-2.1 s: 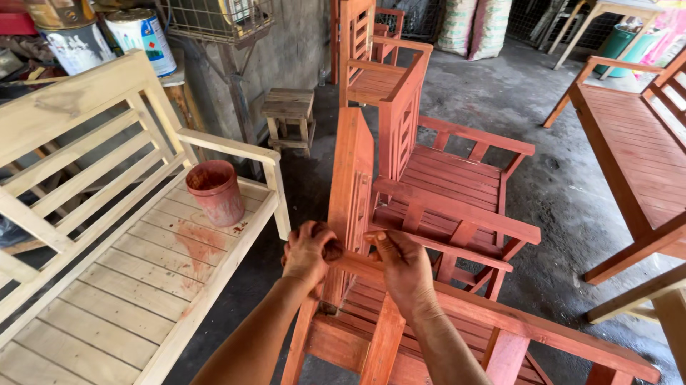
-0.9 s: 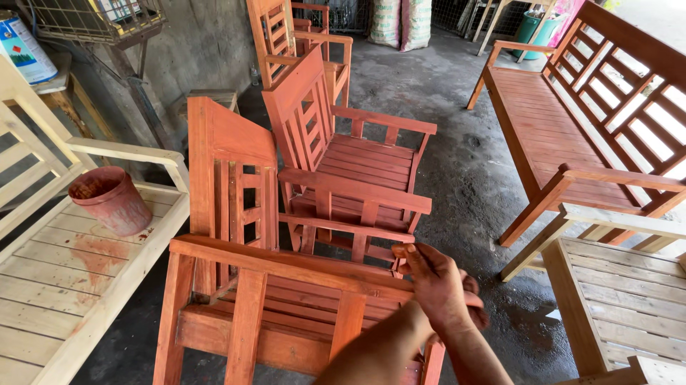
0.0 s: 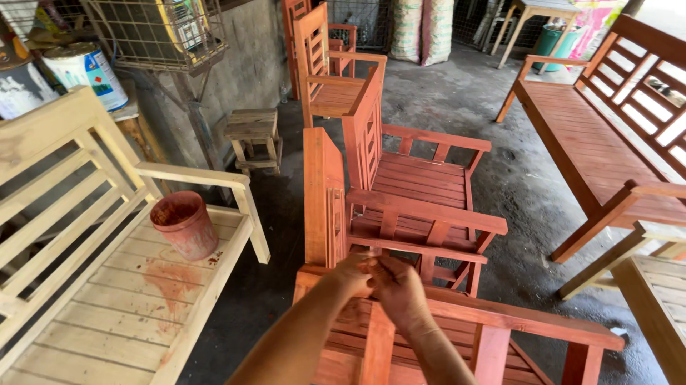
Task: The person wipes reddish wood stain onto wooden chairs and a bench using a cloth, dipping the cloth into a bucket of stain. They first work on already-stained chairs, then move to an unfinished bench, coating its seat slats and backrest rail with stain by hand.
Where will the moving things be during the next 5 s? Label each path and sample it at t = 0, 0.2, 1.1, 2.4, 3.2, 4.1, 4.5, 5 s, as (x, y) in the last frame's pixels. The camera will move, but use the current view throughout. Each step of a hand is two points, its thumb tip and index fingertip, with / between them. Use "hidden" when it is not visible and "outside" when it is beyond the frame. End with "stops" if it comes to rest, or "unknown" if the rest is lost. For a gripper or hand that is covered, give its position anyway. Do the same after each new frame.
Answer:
reddish-brown stained cloth: (352, 299) (344, 279) (398, 319) (317, 306) (345, 325) (446, 366) (444, 366) (450, 357)
left hand: (375, 284)/(380, 278) (336, 282)/(342, 265) (423, 306)/(423, 285) (316, 318)/(312, 293) (350, 337)/(351, 319) (451, 383)/(446, 356) outside/(452, 357) (467, 383)/(460, 358)
right hand: (368, 263)/(361, 265) (350, 265)/(345, 267) (409, 271)/(400, 275) (401, 303)/(395, 309) (396, 309)/(395, 312) (467, 343)/(464, 341) (454, 347)/(451, 340) outside/(484, 356)

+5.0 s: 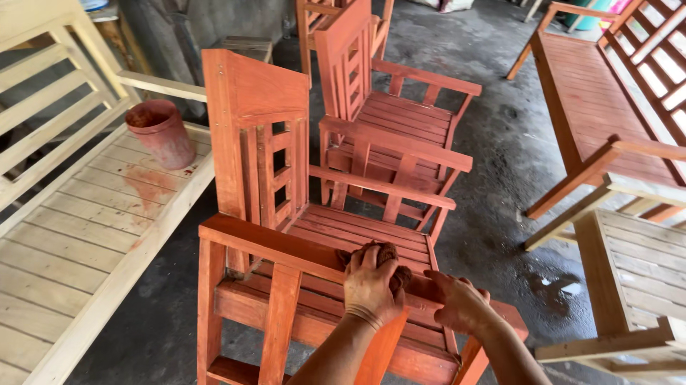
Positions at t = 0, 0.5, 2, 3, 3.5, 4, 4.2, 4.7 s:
reddish-brown stained cloth: (386, 262) (395, 269) outside outside (330, 306) (272, 265) (225, 252) (256, 292)
left hand: (398, 288)/(395, 264) (412, 296)/(410, 271) outside outside (330, 299)/(304, 312) (273, 260)/(254, 274) (239, 244)/(217, 260) (270, 278)/(248, 299)
right hand: (445, 317)/(426, 269) (419, 242)/(422, 239) outside (352, 377)/(347, 358) (348, 236)/(344, 231) (311, 241)/(306, 239) (314, 234)/(311, 234) (260, 234)/(257, 247)

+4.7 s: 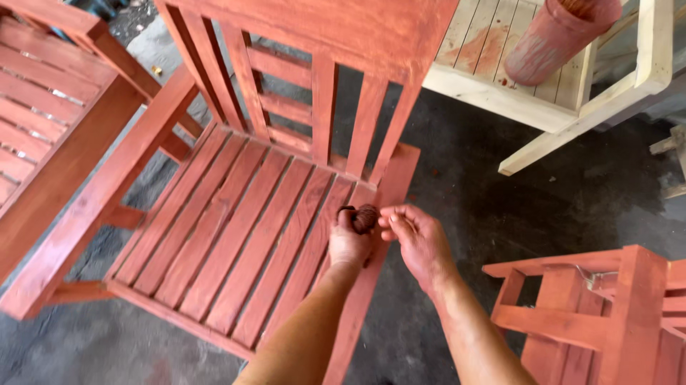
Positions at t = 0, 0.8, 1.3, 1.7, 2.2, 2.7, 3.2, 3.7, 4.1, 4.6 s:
reddish-brown stained cloth: (361, 218) (324, 235) (381, 185) (356, 162) (340, 119) (180, 33) (151, 52) (226, 84) (280, 111) (279, 119)
thin small wooden stick: hidden hidden hidden outside outside outside outside outside outside (284, 12)
left hand: (373, 229)/(356, 211) (332, 240)/(316, 236) (384, 185)/(375, 178) (355, 162)/(345, 152) (372, 99)/(328, 100) (214, 14)/(164, 3) (158, 28)/(143, 62) (246, 68)/(226, 90) (304, 99)/(278, 121) (286, 98)/(268, 119)
right hand: (393, 215)/(383, 214) (441, 159)/(426, 162) (435, 75)/(421, 82) outside outside outside outside outside outside outside/(260, 0)

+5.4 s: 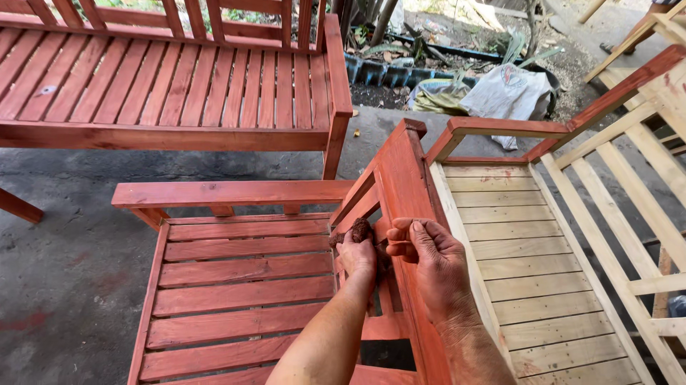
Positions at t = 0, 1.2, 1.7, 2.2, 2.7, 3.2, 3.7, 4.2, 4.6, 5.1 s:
reddish-brown stained cloth: (357, 232) (340, 270) (369, 249) (380, 233) (350, 269) (349, 266) (374, 307) (352, 251) (363, 272) (386, 286)
thin small wooden stick: (400, 242) (399, 269) (401, 266) (408, 268) (405, 276) (408, 278) (405, 275) (417, 286) stops
left hand: (368, 233)/(350, 226) (347, 270)/(335, 271) (379, 255)/(365, 244) (389, 245)/(378, 225) (357, 273)/(345, 264) (358, 270)/(344, 260) (376, 322)/(377, 301) (379, 279)/(390, 263) (386, 303)/(386, 297) (412, 302)/(398, 276)
right hand: (417, 223)/(397, 225) (415, 254)/(398, 255) (420, 249)/(402, 247) (429, 253)/(410, 253) (425, 260)/(407, 258) (430, 265)/(411, 263) (427, 260)/(408, 258) (437, 271)/(419, 269) (441, 276)/(425, 271) (441, 273)/(425, 268)

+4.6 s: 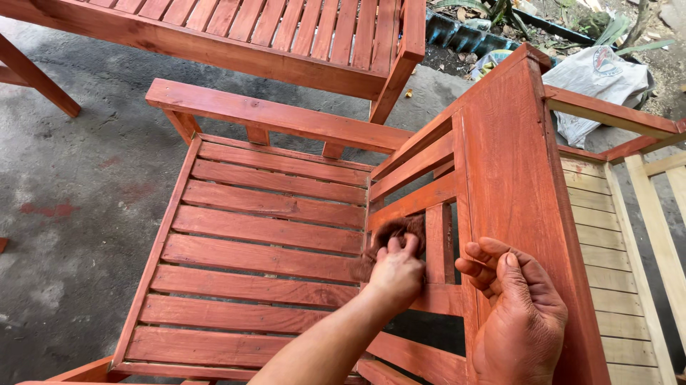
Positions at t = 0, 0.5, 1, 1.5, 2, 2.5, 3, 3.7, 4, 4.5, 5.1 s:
reddish-brown stained cloth: (394, 235) (424, 254) (437, 229) (433, 211) (420, 233) (397, 213) (419, 240) (412, 245) (441, 254) (413, 240) (441, 207)
thin small wooden stick: (479, 263) (479, 258) (492, 253) (502, 257) (502, 262) (515, 256) (504, 258) (487, 243) (510, 241) (507, 252) (526, 241)
left hand: (413, 273)/(414, 268) (449, 277)/(440, 246) (446, 252)/(452, 223) (448, 230)/(448, 199) (444, 267)/(453, 230) (413, 242)/(416, 227) (452, 250)/(443, 224) (449, 250)/(444, 238) (448, 241)/(426, 226) (454, 251)/(450, 229) (445, 216)/(446, 199)
right hand: (511, 252)/(488, 244) (512, 249)/(489, 240) (525, 243)/(503, 234) (536, 248)/(517, 239) (532, 254)/(517, 244) (548, 247)/(529, 239) (534, 252)/(516, 242) (519, 235)/(497, 226) (542, 230)/(522, 223) (538, 242)/(520, 236) (559, 232)/(539, 226)

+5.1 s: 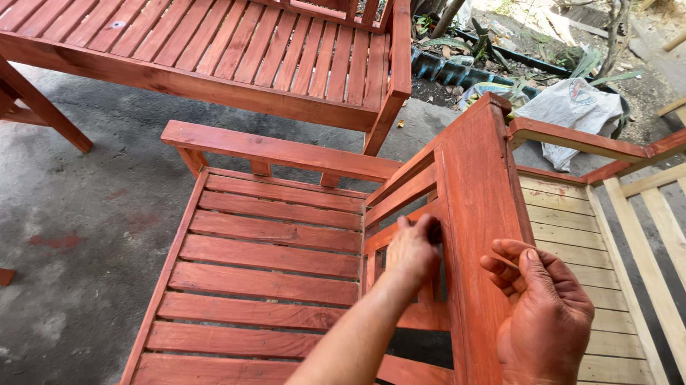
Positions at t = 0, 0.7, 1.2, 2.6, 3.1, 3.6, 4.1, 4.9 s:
reddish-brown stained cloth: (431, 231) (431, 233) (431, 242) (398, 317) (430, 297) (363, 308) (368, 268) (341, 298)
thin small wooden stick: (505, 261) (506, 258) (512, 256) (471, 265) (482, 269) (450, 280) (430, 285) (429, 290)
left hand: (435, 240)/(435, 224) (427, 240)/(434, 233) (430, 246)/(436, 237) (419, 285)/(429, 279) (458, 321)/(448, 296) (386, 320)/(372, 299) (374, 273)/(362, 252) (384, 278)/(394, 265)
right hand: (532, 252)/(515, 247) (533, 252)/(519, 249) (539, 253)/(526, 247) (490, 257)/(476, 252) (504, 260)/(490, 255) (465, 270)/(451, 266) (447, 279)/(435, 273) (445, 283)/(433, 277)

